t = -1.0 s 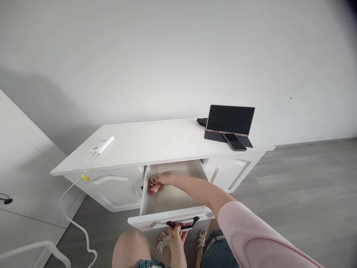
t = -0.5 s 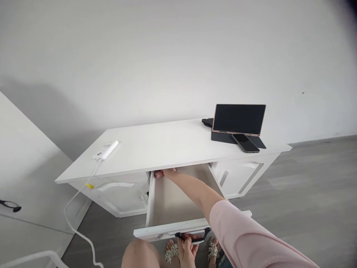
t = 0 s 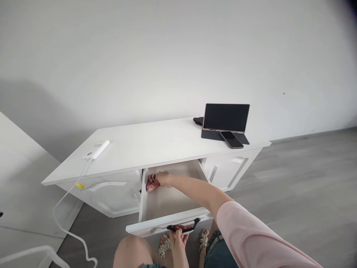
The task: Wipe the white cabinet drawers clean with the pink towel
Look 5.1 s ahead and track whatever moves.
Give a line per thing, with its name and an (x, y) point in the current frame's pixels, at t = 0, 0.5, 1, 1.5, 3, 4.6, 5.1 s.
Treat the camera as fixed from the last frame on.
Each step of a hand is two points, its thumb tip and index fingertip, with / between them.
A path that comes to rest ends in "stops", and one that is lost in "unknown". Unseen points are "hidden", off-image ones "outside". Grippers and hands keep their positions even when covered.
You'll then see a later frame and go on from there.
pink towel: (152, 182) (156, 209) (138, 244) (194, 235) hidden (173, 237) (201, 229)
white drawer with black handle: (180, 219) (179, 217) (178, 219) hidden (181, 216) (180, 211) (178, 213)
right hand: (162, 186)/(158, 184) (166, 210)/(164, 213) (153, 223)/(139, 235) (199, 222)/(189, 225) unknown

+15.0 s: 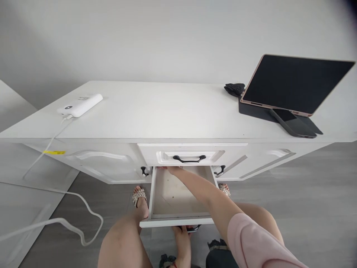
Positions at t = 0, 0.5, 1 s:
pink towel: hidden (161, 200) (168, 207)
left hand: (175, 215)/(174, 213) (182, 216)/(180, 218) (186, 226)/(181, 226)

